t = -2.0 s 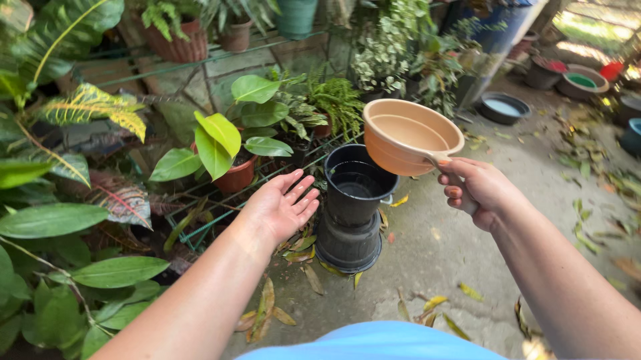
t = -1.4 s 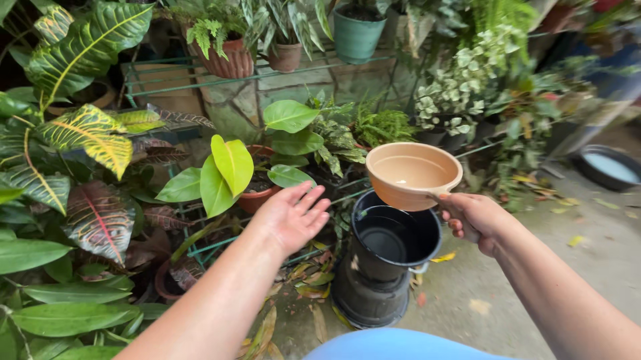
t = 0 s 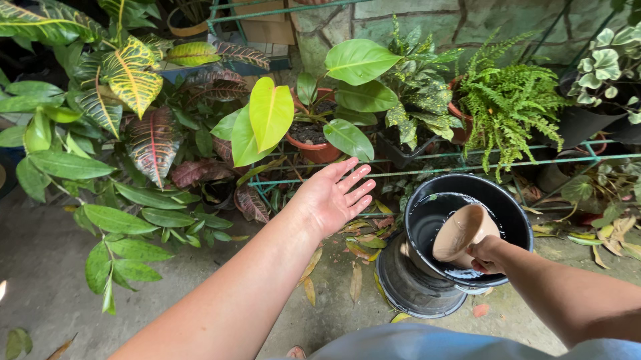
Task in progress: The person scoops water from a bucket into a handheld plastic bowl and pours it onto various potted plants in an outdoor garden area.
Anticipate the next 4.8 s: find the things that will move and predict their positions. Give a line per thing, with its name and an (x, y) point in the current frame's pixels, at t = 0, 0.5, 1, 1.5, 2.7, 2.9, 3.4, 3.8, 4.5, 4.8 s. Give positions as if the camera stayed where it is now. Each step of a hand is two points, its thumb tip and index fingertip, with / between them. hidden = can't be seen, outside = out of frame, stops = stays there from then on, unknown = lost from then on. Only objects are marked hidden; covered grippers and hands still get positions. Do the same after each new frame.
tan plastic water dipper with handle: (465, 235) (464, 247) (451, 192) (240, 182) outside outside outside hidden hidden hidden
left hand: (347, 163)/(357, 160) (336, 171)/(346, 168) (325, 183)/(334, 178) (153, 223)/(178, 211) outside outside unknown
right hand: (464, 246)/(468, 256) (473, 262)/(481, 268) (476, 250)/(482, 253) (322, 254)/(324, 247) outside outside outside outside unknown

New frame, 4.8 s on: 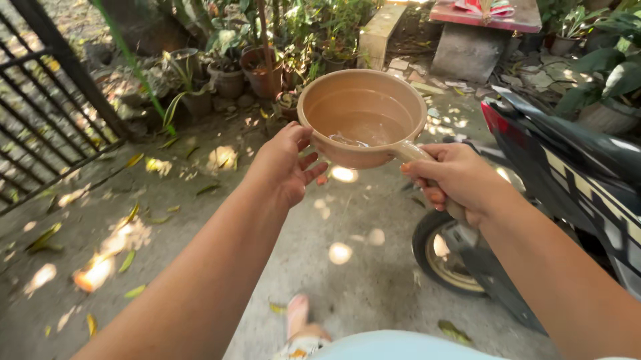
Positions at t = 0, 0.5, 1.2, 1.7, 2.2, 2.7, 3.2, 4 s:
tan plastic water dipper with handle: (362, 116) (349, 37) outside outside outside outside outside outside
left hand: (309, 127)/(310, 121) (308, 44)/(307, 47) outside/(373, 1) outside outside outside outside outside
right hand: (406, 167)/(410, 174) (372, 71)/(374, 76) (412, 17)/(414, 22) outside outside outside outside outside

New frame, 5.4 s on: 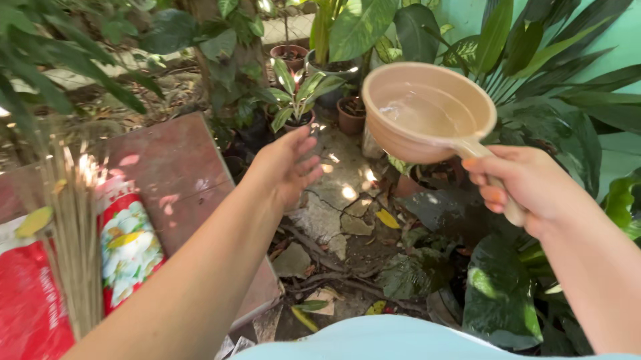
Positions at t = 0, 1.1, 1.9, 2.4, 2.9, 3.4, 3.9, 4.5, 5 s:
tan plastic water dipper with handle: (428, 111) outside outside outside outside outside outside outside outside
left hand: (305, 130)/(308, 133) (384, 26)/(389, 36) (497, 7)/(482, 40) (511, 35)/(507, 51) (500, 48)/(497, 60) (497, 40)/(494, 52) (506, 34)/(502, 47) (503, 44)/(497, 57) (500, 40)/(499, 46)
right hand: (470, 165)/(472, 169) (494, 15)/(498, 25) outside/(621, 2) (588, 3)/(590, 9) (573, 11)/(576, 18) (578, 9)/(579, 15) (574, 9)/(576, 16) (573, 3)/(573, 9) (569, 4)/(573, 12)

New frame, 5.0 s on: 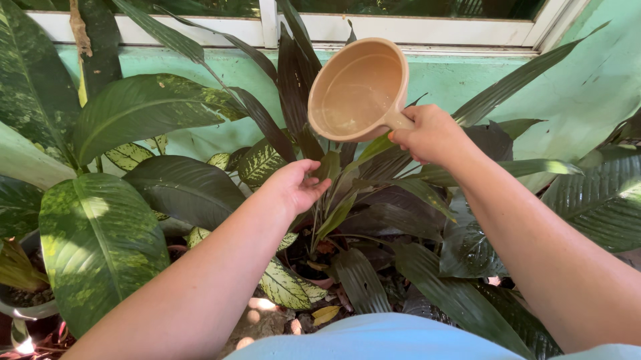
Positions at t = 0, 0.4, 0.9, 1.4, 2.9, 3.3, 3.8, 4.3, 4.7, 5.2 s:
tan plastic water dipper with handle: (358, 90) (358, 103) (358, 99) (364, 104) (391, 115) (378, 115) (363, 121) (371, 105) (358, 110) (371, 99)
left hand: (316, 165)/(315, 166) (302, 170)/(302, 174) (289, 172)/(290, 174) (288, 176)/(288, 179) (269, 165)/(267, 163) (300, 215)/(299, 216) (306, 187)/(308, 189) (311, 185)/(306, 177) (309, 182)/(311, 175) (310, 187)/(311, 187)
right hand: (393, 136)/(396, 137) (396, 138)/(396, 141) (396, 150)/(400, 152) (403, 141)/(404, 145) (432, 158)/(430, 160) (423, 163)/(422, 165) (410, 168)/(415, 172) (421, 165)/(416, 154) (408, 170)/(406, 169) (414, 171)/(413, 163)

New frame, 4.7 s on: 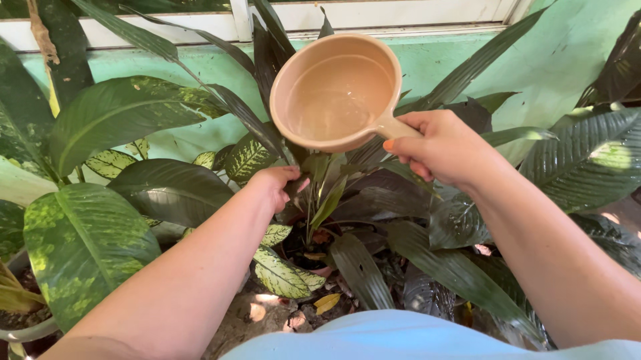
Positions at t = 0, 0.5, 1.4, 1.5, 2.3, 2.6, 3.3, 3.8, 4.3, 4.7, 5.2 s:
tan plastic water dipper with handle: (335, 93) (346, 80) (341, 92) (338, 92) (340, 95) (335, 67) (354, 67) (331, 58) (338, 56) (317, 53) (297, 49)
left hand: (297, 172)/(298, 165) (298, 177)/(299, 177) (301, 180)/(301, 178) (303, 181)/(307, 175) (306, 175)/(304, 178) (306, 139)/(308, 147) (274, 147)/(273, 144) (310, 122)/(301, 117) (299, 98)/(298, 105) (251, 104)/(234, 116) (285, 107)/(282, 110)
right hand: (388, 147)/(387, 147) (394, 147)/(393, 140) (388, 163)/(388, 144) (388, 164)/(390, 138) (386, 153)/(384, 153) (381, 136)/(385, 134) (390, 113)/(394, 117) (371, 106)/(378, 109) (376, 94)/(380, 97) (357, 93)/(364, 100) (337, 90)/(344, 95)

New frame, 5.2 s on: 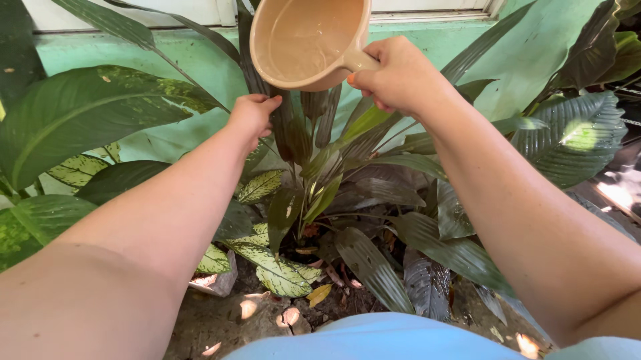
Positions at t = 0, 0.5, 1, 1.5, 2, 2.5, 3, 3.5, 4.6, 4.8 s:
tan plastic water dipper with handle: (309, 35) (319, 31) (317, 30) (324, 25) (377, 37) (456, 65) (456, 58) (413, 25) (414, 54) (429, 50)
left hand: (279, 99)/(273, 101) (282, 98)/(277, 103) (283, 94)/(280, 94) (291, 84)/(290, 89) (298, 39)/(292, 46) (413, 146)/(404, 96) (384, 134)/(381, 131) (356, 97)/(346, 97) (356, 105)/(353, 103) (358, 71)/(357, 70)
right hand: (353, 80)/(360, 85) (359, 74)/(368, 81) (357, 74)/(362, 79) (364, 72)/(368, 73) (419, 87)/(417, 87) (493, 125)/(494, 130) (495, 123)/(491, 122) (451, 83)/(449, 85) (457, 101)/(453, 97) (470, 92)/(464, 93)

